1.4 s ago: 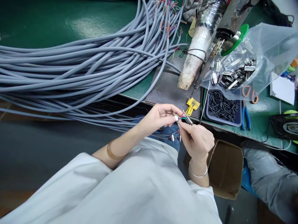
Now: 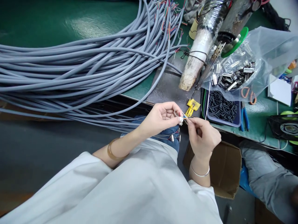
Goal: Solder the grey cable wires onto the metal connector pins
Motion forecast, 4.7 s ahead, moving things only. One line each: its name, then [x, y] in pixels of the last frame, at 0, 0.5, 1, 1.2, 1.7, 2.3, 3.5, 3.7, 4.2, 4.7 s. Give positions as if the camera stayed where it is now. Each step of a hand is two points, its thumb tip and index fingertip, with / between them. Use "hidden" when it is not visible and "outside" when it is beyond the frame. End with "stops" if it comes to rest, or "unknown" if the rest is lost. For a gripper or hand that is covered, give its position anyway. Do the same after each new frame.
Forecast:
metal connector: [186, 116] [176, 125] [185, 112] [187, 109] [188, 102] [189, 97] [190, 98] [188, 99] [189, 116] [190, 123]
grey cable with coloured wires: [175, 118] [163, 122] [173, 113] [177, 113] [175, 109] [175, 104] [176, 103] [175, 105] [176, 112] [172, 118]
thin solder wire: [207, 105] [205, 98] [207, 103] [205, 100] [208, 98] [209, 93] [209, 93] [207, 94] [199, 104] [205, 104]
left hand: [185, 122]/[180, 118] [164, 125]/[159, 124] [181, 113]/[175, 112] [187, 113]/[181, 112] [185, 107]/[183, 107] [186, 101]/[185, 103] [184, 103]/[186, 105] [183, 106]/[185, 108] [185, 116]/[184, 113] [180, 121]/[180, 117]
right hand: [189, 122]/[188, 121] [189, 112]/[187, 105] [196, 126]/[200, 123] [191, 118]/[192, 119] [189, 113]/[190, 115] [191, 107]/[192, 108] [191, 105]/[192, 107] [190, 108]/[190, 110] [188, 118]/[191, 120] [193, 122]/[196, 124]

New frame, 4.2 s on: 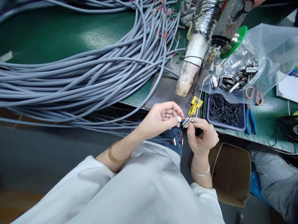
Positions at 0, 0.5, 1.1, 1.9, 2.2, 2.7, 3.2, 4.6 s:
metal connector: [188, 122] [189, 129] [190, 126] [186, 121] [183, 116] [183, 123] [179, 125] [183, 122]
grey cable with coloured wires: [174, 118] [170, 125] [168, 124] [168, 126] [168, 127] [167, 129] [168, 129] [169, 132]
thin solder wire: [198, 109] [203, 109] [202, 109] [204, 111] [197, 112] [199, 113] [199, 114] [197, 113]
left hand: [184, 122]/[182, 119] [178, 128]/[178, 124] [181, 123]/[179, 124] [177, 126]/[175, 126] [177, 128]/[172, 127] [175, 129]/[176, 130] [175, 132]/[177, 124] [178, 136]/[177, 129]
right hand: [187, 124]/[190, 126] [191, 128]/[194, 131] [187, 135]/[190, 140] [209, 130]/[210, 131] [178, 130]/[176, 130] [182, 129]/[178, 127] [178, 131]/[176, 134] [187, 132]/[186, 137]

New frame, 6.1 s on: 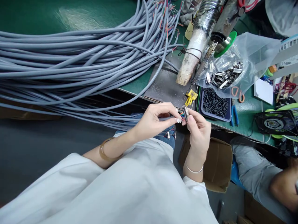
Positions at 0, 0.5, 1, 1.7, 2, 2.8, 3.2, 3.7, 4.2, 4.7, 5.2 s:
metal connector: [186, 113] [183, 108] [182, 108] [181, 106] [180, 105] [185, 95] [186, 94] [187, 92] [185, 95] stops
grey cable with coloured wires: [169, 118] [169, 116] [172, 114] [171, 111] [168, 112] [172, 102] [173, 100] [173, 99] [171, 103] [171, 103] [171, 101]
thin solder wire: [197, 98] [196, 102] [207, 106] [200, 99] [199, 99] [202, 94] [203, 93] [203, 90] [203, 92] stops
left hand: [180, 119]/[181, 122] [179, 116]/[179, 116] [179, 116]/[175, 115] [177, 113]/[175, 111] [172, 116]/[176, 111] [181, 100]/[178, 102] [182, 99]/[179, 101] [182, 97]/[180, 99] [182, 101]/[180, 99] [179, 102]/[181, 100] [179, 98]/[180, 98]
right hand: [187, 116]/[184, 109] [182, 118]/[180, 117] [225, 127]/[231, 124] [184, 112]/[185, 115] [184, 112]/[185, 114] [188, 105]/[187, 106] [188, 103]/[188, 104] [187, 101]/[189, 101] [187, 105]/[187, 104] [187, 105]/[187, 105] [186, 102]/[187, 102]

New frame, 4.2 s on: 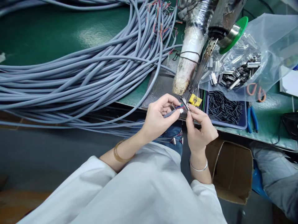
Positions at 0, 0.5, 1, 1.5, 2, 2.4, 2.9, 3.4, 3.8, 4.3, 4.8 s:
metal connector: [185, 104] [185, 104] [184, 102] [185, 101] [185, 101] [185, 101] [184, 102] [186, 118] [184, 124] [185, 122] [186, 126]
grey cable with coloured wires: [170, 113] [169, 114] [170, 111] [170, 110] [171, 111] [170, 110] [169, 111] [170, 120] [169, 128] [172, 128] [174, 131]
thin solder wire: [206, 100] [206, 101] [205, 100] [205, 99] [206, 99] [206, 98] [206, 98] [205, 102] [214, 119] [210, 115] [209, 115]
left hand: [181, 111]/[179, 109] [179, 111]/[180, 110] [179, 107]/[179, 107] [180, 107]/[180, 107] [180, 108]/[181, 109] [180, 106]/[180, 107] [179, 108]/[180, 108] [180, 123]/[180, 123] [180, 129]/[175, 126] [186, 130]/[178, 129] [186, 133]/[180, 134]
right hand: [188, 114]/[187, 115] [188, 115]/[188, 115] [187, 112]/[188, 112] [187, 111]/[186, 111] [188, 112]/[187, 111] [187, 110]/[188, 110] [185, 112]/[187, 113] [198, 125]/[196, 126] [189, 136]/[187, 134] [186, 134]/[182, 130] [187, 133]/[187, 137]

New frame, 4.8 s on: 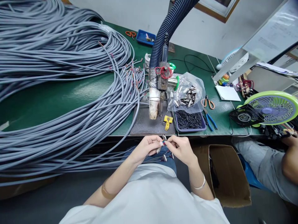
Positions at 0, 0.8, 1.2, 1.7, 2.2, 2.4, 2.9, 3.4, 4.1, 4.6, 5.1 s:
metal connector: [164, 138] [166, 138] [166, 138] [176, 153] [162, 134] [162, 132] [165, 134] [163, 135] [160, 130] [161, 127] [159, 123]
grey cable with coloured wires: [157, 144] [154, 146] [153, 144] [164, 158] [154, 141] [154, 140] [155, 140] [155, 143] [152, 137] [152, 136] [150, 131]
thin solder wire: [177, 126] [172, 128] [175, 122] hidden hidden hidden hidden hidden [172, 121] [166, 117] [171, 116]
black heat-shrink sleeve: hidden hidden hidden [188, 120] [197, 115] [174, 130] [163, 137] [162, 140] [160, 137] hidden hidden
left hand: [164, 142]/[162, 146] [164, 150]/[163, 153] [160, 143]/[163, 147] [172, 159]/[171, 162] [161, 139]/[158, 141] [162, 139]/[160, 140] [162, 139]/[162, 141] [161, 142]/[161, 141] [158, 134]/[155, 134] [158, 133]/[158, 134] [156, 127]/[156, 129]
right hand: [166, 143]/[167, 146] [158, 145]/[157, 145] [173, 137]/[173, 140] [188, 121]/[188, 121] [195, 114]/[195, 114] [176, 131]/[175, 130] [165, 136]/[165, 139] [165, 135]/[164, 130] [180, 131]/[181, 126] [165, 132]/[166, 132] [164, 128]/[164, 130]

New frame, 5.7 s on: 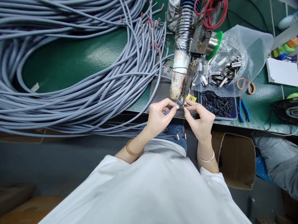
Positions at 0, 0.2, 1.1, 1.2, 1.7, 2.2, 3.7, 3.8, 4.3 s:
metal connector: [182, 103] [181, 106] [182, 104] [182, 104] [182, 102] [182, 103] [180, 109] [181, 110] [181, 105]
grey cable with coloured wires: [169, 110] [169, 112] [170, 111] [169, 111] [170, 111] [170, 110] [171, 116] [172, 117] [171, 113]
left hand: [177, 108]/[176, 109] [177, 109]/[175, 111] [178, 109]/[177, 110] [177, 109]/[176, 109] [178, 108]/[177, 109] [179, 107]/[178, 108] [179, 115]/[176, 115] [179, 116]/[175, 116] [179, 110]/[180, 112]
right hand: [186, 110]/[185, 112] [185, 113]/[184, 115] [184, 110]/[184, 112] [184, 110]/[183, 111] [185, 110]/[185, 111] [186, 108]/[186, 110] [195, 118]/[196, 115] [187, 118]/[188, 118] [185, 111]/[185, 113]

